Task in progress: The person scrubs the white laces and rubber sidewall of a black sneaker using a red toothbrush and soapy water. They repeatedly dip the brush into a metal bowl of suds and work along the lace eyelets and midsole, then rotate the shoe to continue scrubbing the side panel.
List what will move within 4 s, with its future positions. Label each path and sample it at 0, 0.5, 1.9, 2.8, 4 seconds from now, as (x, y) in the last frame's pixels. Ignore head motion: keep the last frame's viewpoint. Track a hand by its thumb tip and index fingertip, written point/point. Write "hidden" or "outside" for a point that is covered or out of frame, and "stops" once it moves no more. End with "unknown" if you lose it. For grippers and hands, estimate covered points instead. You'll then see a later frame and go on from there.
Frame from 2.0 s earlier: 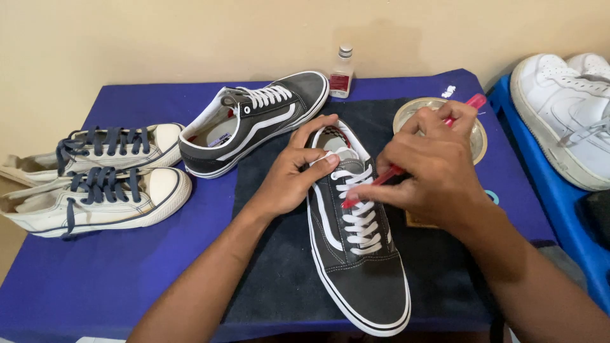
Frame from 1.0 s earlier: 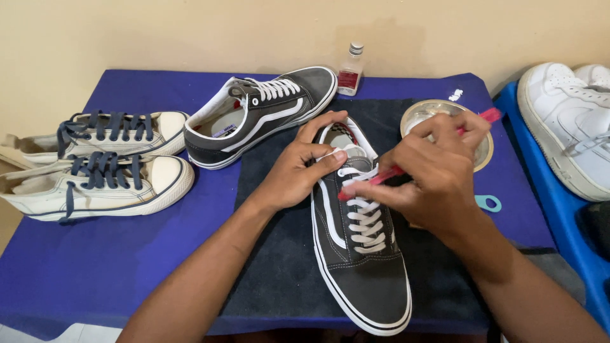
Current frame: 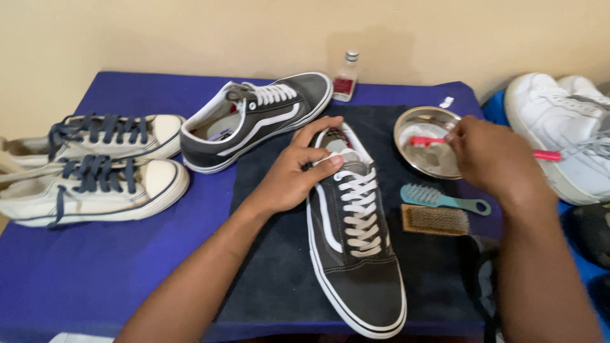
red toothbrush: (484, 149) (484, 143) (412, 151) (403, 156) (416, 148)
right hand: (451, 138)/(461, 143) (456, 131)/(465, 143) (345, 176)/(388, 164) (339, 197)/(377, 175) (336, 161)/(383, 157)

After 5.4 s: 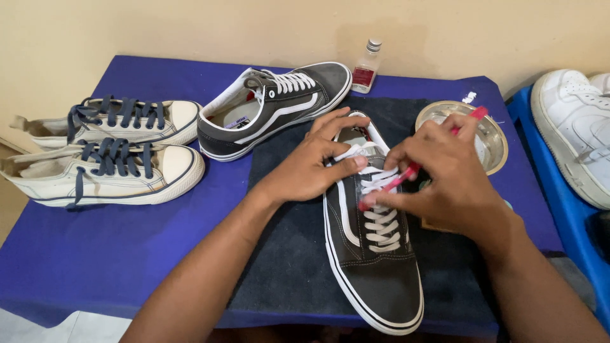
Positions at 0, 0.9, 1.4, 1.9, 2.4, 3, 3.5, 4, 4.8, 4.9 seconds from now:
red toothbrush: (422, 160) (412, 178) (420, 178) (418, 171) (413, 192) (504, 143) (499, 149) (524, 134) (410, 189) (419, 181)
left hand: (362, 164)/(355, 174) (362, 160)/(367, 168) (363, 160)/(361, 174) (362, 160)/(365, 171) (362, 160)/(367, 168) (361, 159)/(368, 167) (363, 160)/(364, 165) (359, 158)/(371, 158) stops
right hand: (367, 211)/(392, 171) (364, 231)/(394, 210) (369, 228)/(401, 208) (357, 227)/(394, 203) (369, 259)/(398, 234) (461, 147)/(477, 150) (464, 142)/(462, 141) (480, 119)/(493, 131) (357, 252)/(395, 228) (358, 232)/(398, 210)

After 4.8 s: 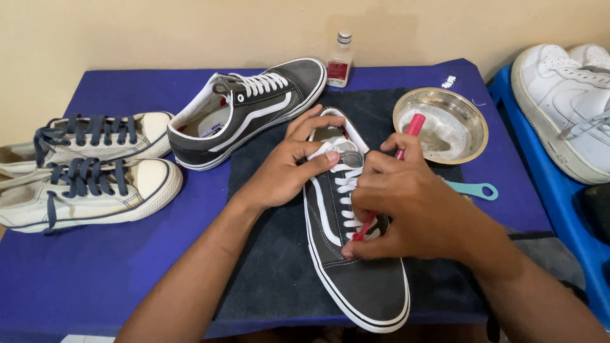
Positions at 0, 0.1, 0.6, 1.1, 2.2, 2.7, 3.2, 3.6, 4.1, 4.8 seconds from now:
red toothbrush: (385, 185) (394, 175) (401, 173) (389, 185) (392, 177) (391, 180) (391, 174) (412, 153) (419, 144) (425, 138)
right hand: (338, 253)/(372, 226) (337, 233)/(375, 207) (352, 242)/(382, 215) (341, 258)/(372, 228) (347, 236)/(372, 212) (348, 236)/(372, 209) (335, 229)/(374, 207) (330, 192)/(376, 177) (343, 163)/(383, 155) (343, 144)/(385, 147)

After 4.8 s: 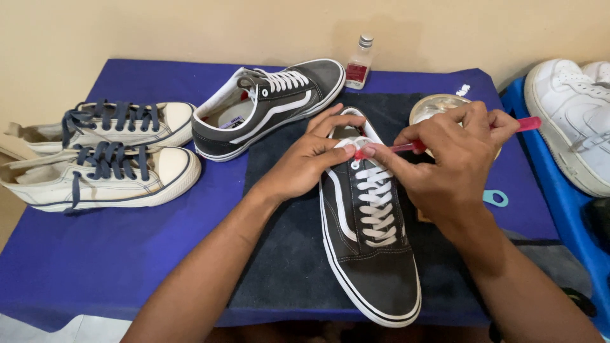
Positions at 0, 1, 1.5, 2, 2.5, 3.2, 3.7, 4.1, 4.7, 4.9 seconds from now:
red toothbrush: (445, 140) (442, 135) (444, 132) (441, 131) (486, 120) (496, 144) (522, 126) (541, 130) (412, 121) (420, 117)
right hand: (363, 141)/(405, 146) (366, 145)/(406, 153) (358, 138)/(403, 149) (357, 144)/(397, 150) (430, 136)/(459, 130) (462, 139)/(464, 142) (483, 104)/(493, 120) (476, 122)/(502, 135) (352, 161)/(386, 152) (353, 157)/(390, 148)

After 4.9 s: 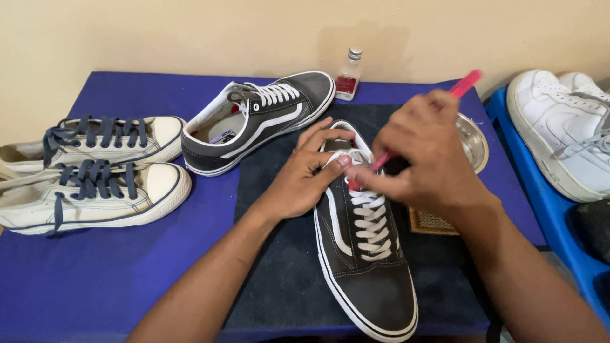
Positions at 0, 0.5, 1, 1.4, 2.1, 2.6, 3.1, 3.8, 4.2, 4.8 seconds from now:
red toothbrush: (413, 131) (399, 144) (397, 161) (394, 186) (399, 197) (406, 207) (421, 210) (412, 226) (419, 228) (407, 225)
right hand: (348, 171)/(384, 162) (342, 188)/(373, 169) (340, 197)/(375, 179) (346, 223)/(383, 203) (355, 232)/(383, 212) (351, 233)/(381, 221) (356, 228)/(394, 219) (348, 255)/(384, 239) (356, 250)/(395, 243) (351, 255)/(387, 239)

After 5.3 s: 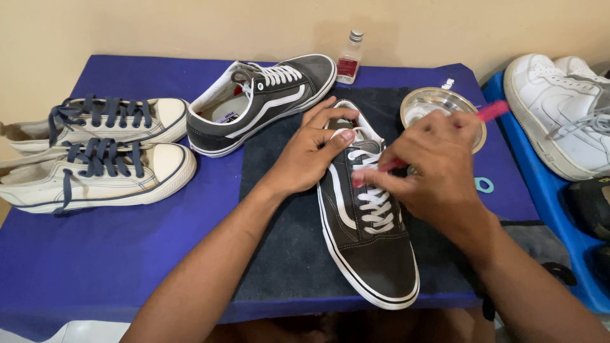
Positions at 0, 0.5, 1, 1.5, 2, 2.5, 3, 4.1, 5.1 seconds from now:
red toothbrush: (428, 146) (431, 133) (414, 147) (483, 224) (466, 236) stops
dark gray cloth: (536, 249) (536, 249) (536, 249) (536, 249) (505, 254) (487, 207) (358, 195) (378, 240) (382, 232)
right hand: (352, 176)/(386, 171) (348, 165)/(384, 157) (354, 189)/(385, 177) (425, 237)/(422, 230) (463, 258)/(489, 217) (519, 201)/(520, 186) (379, 223)/(350, 172) (380, 249)/(379, 236) (408, 256)/(363, 220)

